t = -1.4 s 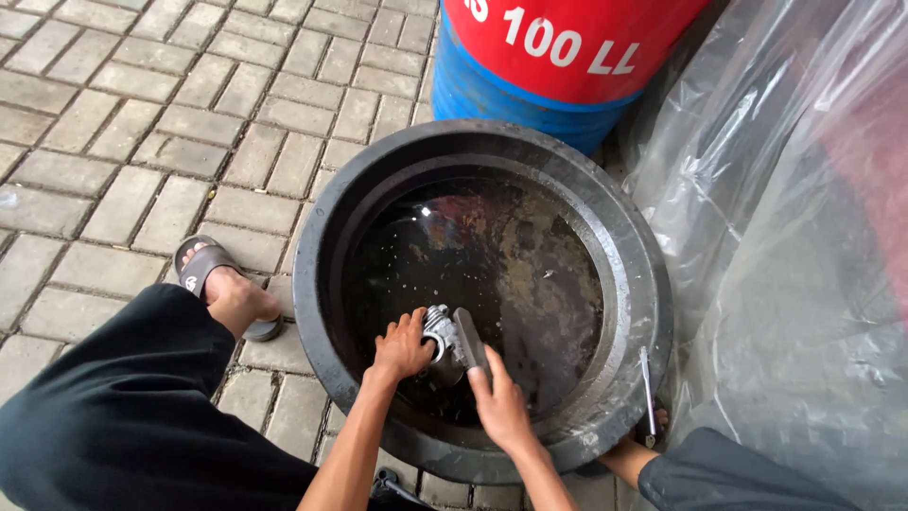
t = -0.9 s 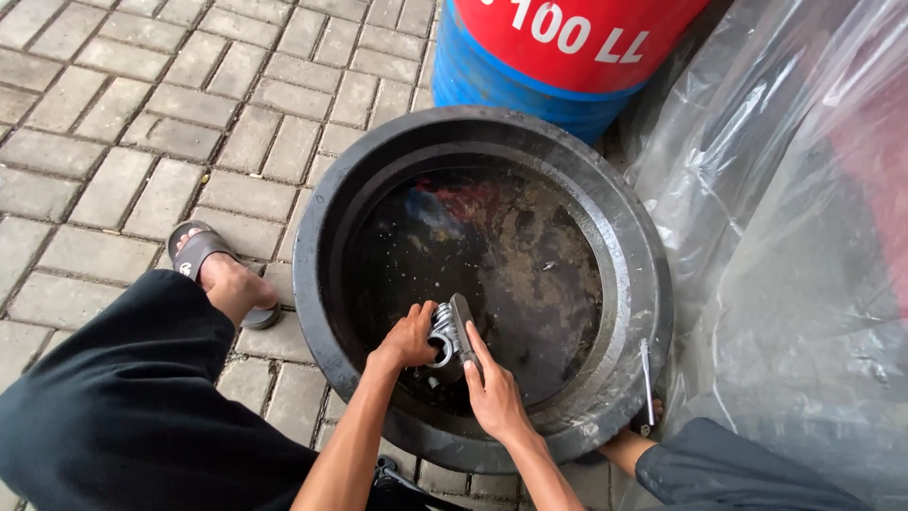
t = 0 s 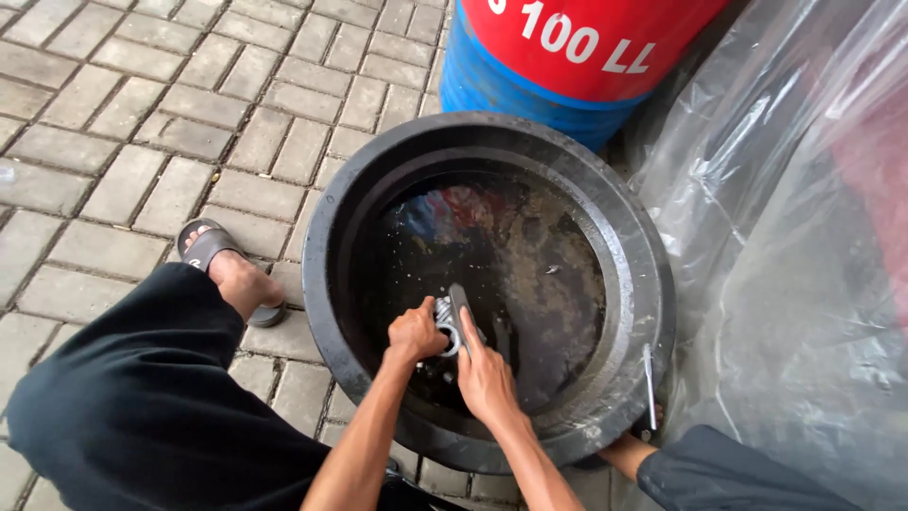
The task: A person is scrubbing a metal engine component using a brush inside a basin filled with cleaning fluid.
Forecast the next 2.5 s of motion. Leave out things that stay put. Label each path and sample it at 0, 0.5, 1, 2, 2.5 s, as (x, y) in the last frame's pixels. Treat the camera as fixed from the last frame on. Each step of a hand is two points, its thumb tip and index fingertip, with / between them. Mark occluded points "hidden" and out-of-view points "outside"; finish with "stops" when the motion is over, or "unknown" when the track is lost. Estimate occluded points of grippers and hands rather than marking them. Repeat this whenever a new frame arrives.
gray scrub brush: (461, 318) (465, 306) (464, 310) (462, 332) (454, 337)
right hand: (462, 350)/(464, 307) (463, 343)/(464, 296) (464, 347)/(469, 303) (462, 375)/(462, 327) (455, 388)/(451, 332)

